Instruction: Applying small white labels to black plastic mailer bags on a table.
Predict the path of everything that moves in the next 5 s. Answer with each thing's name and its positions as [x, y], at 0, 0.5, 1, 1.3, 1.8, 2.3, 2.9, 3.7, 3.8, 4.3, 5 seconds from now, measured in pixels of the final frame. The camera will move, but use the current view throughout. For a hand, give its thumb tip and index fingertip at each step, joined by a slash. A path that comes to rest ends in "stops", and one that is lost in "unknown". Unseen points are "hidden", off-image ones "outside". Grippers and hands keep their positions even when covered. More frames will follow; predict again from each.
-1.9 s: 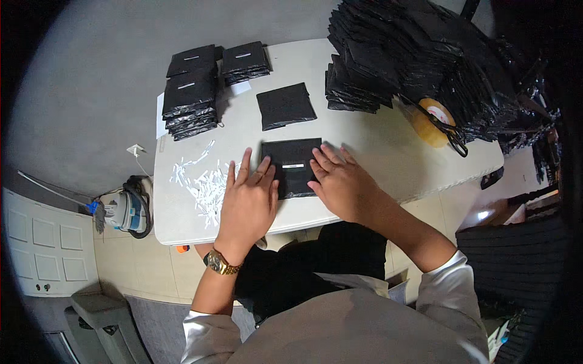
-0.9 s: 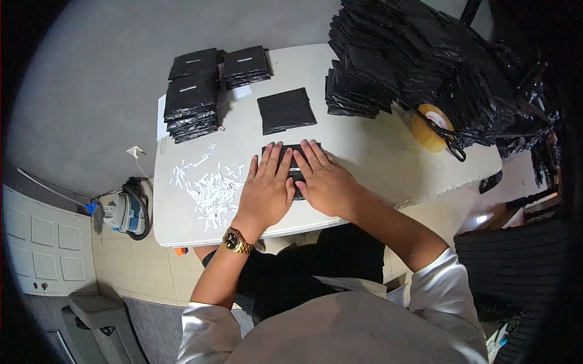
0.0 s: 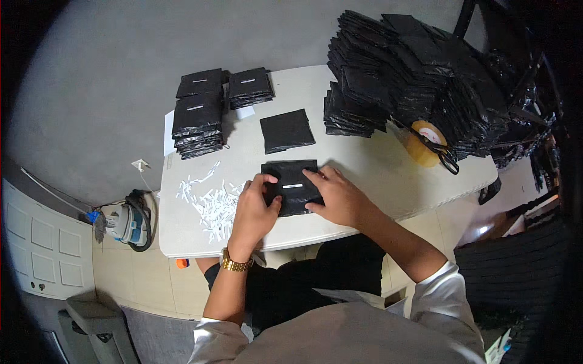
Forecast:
black plastic mailer bag: [291, 187] [268, 118] [271, 122] [270, 130] stops
black plastic mailer bag: [287, 131] [287, 131] [299, 125] [271, 123] [295, 173] [299, 185] [295, 196] stops
left hand: [278, 198]/[271, 181] [250, 128]/[247, 124] [277, 144]/[274, 140] [262, 133]/[261, 131] [271, 191]/[271, 190] [284, 196]/[286, 167] [291, 203]/[289, 172] [293, 205]/[287, 175] [293, 207]/[286, 176] [220, 212]/[219, 202] [224, 212]/[222, 202]
right hand: [310, 205]/[307, 171] [291, 134]/[292, 106] [296, 141]/[304, 125] [294, 122]/[293, 122] [317, 201]/[315, 194] [306, 196]/[302, 168] [300, 205]/[300, 171] [303, 206]/[300, 174] [303, 207]/[299, 174] [259, 216]/[251, 199] [241, 207]/[240, 201]

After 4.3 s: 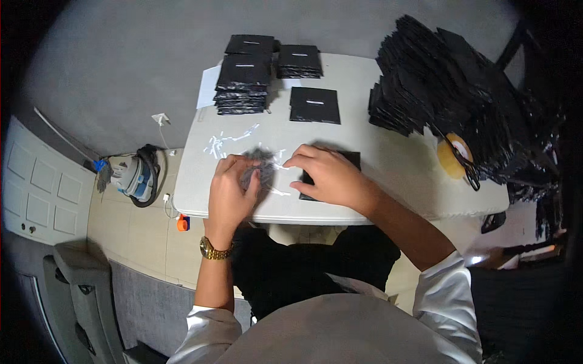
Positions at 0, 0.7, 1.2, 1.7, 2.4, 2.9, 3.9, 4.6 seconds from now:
small white label: hidden hidden [266, 166] [315, 171] [335, 171] [331, 175] [337, 172] [337, 172]
left hand: [254, 174]/[255, 163] [256, 176]/[256, 165] [260, 174]/[258, 167] [303, 170]/[307, 171] [322, 171]/[320, 169] [321, 173]/[312, 172] [324, 187]/[329, 180] [368, 229]/[370, 223]
right hand: [294, 186]/[289, 167] [273, 174]/[273, 168] [276, 171]/[275, 167] [333, 177]/[329, 169] [348, 179]/[350, 170] [345, 189]/[341, 179] [371, 185]/[367, 175] [391, 203]/[388, 195]

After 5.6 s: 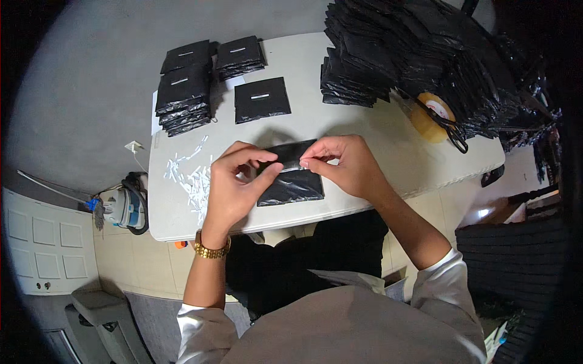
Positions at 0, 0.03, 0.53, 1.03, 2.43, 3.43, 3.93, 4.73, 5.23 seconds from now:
black plastic mailer bag: [289, 173] [289, 173] [289, 173] [289, 173] [289, 173] [289, 173] [289, 173] [272, 117] [262, 96]
small white label: [290, 169] [290, 169] [290, 169] [290, 169] [290, 169] [290, 169] [290, 169] [269, 114] [260, 92]
left hand: [271, 166]/[270, 159] [273, 166]/[272, 160] [278, 167]/[272, 169] [282, 173]/[269, 171] [280, 199]/[279, 173] [280, 199]/[278, 174] [275, 196]/[277, 166] [241, 114]/[247, 105] [250, 116]/[244, 105]
right hand: [304, 164]/[303, 160] [303, 164]/[302, 160] [296, 166]/[300, 160] [294, 173]/[303, 165] [297, 203]/[296, 173] [294, 209]/[296, 172] [300, 199]/[298, 167] [293, 120]/[290, 93] [278, 109]/[283, 89]

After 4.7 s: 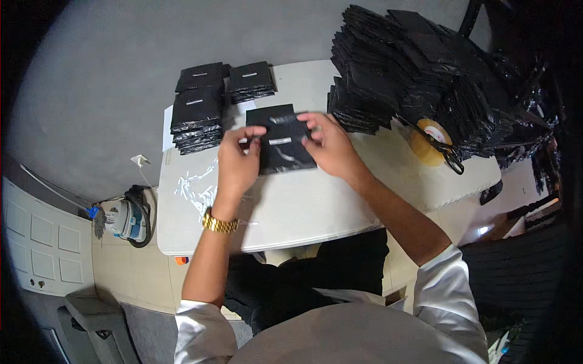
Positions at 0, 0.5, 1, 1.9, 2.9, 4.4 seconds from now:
black plastic mailer bag: [281, 144] [271, 122] [271, 120] [252, 72] [246, 71] [246, 71]
small white label: [280, 141] [270, 119] [270, 118] [251, 68] [246, 69] [246, 69]
stack of black mailer bags: hidden hidden hidden hidden [356, 87] [294, 118]
left hand: [252, 140]/[258, 131] [259, 141]/[253, 130] [263, 134]/[256, 131] [244, 85]/[241, 79] [353, 85]/[334, 80] [274, 201]/[267, 187]
right hand: [301, 147]/[299, 121] [286, 134]/[290, 116] [284, 127]/[293, 109] [259, 93]/[265, 71] [367, 89]/[379, 82] [321, 202]/[320, 182]

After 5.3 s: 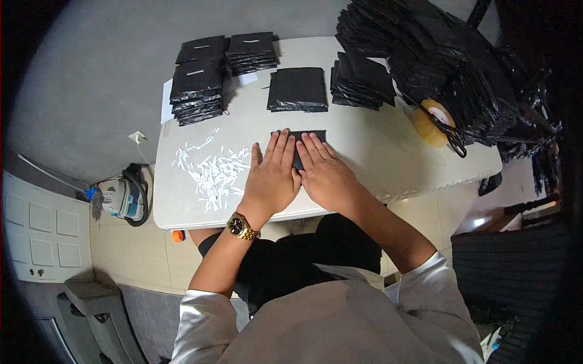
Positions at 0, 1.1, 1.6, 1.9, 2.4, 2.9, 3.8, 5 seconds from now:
small white label: hidden hidden [233, 174] [234, 170] [261, 147] [290, 147] [304, 149] [299, 155]
left hand: [292, 171]/[289, 138] [218, 177]/[219, 168] [229, 180]/[225, 172] [231, 176]/[228, 168] [263, 150]/[264, 147] [277, 144]/[281, 143] [294, 155]/[294, 155] [291, 157]/[280, 151]
right hand: [303, 171]/[304, 142] [239, 171]/[236, 167] [240, 173]/[239, 170] [242, 167]/[242, 165] [277, 160]/[273, 152] [300, 152]/[299, 150] [303, 149]/[304, 149] [315, 169]/[310, 159]

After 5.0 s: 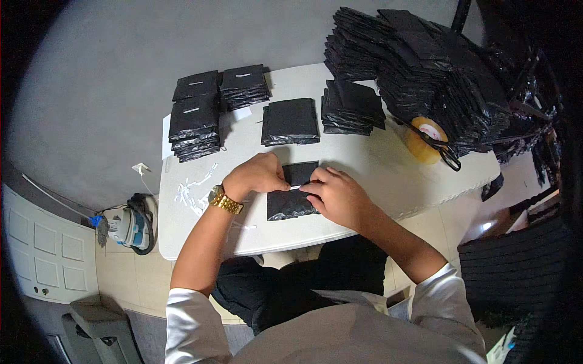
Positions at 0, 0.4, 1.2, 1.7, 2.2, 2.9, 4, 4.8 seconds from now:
strip of clear tape: hidden hidden hidden hidden [347, 231] [311, 211] [292, 169] [294, 180]
left hand: [287, 189]/[277, 184] [278, 189]/[283, 179] [311, 232]/[310, 219] [325, 238]/[323, 225] [341, 234]/[340, 226] [300, 213]/[303, 207] [274, 171]/[273, 172] [285, 181]/[280, 182]
right hand: [311, 199]/[306, 190] [312, 201]/[307, 190] [345, 225]/[339, 215] [358, 227]/[354, 219] [367, 226]/[362, 218] [316, 211]/[314, 204] [310, 170]/[308, 160] [302, 181]/[304, 176]

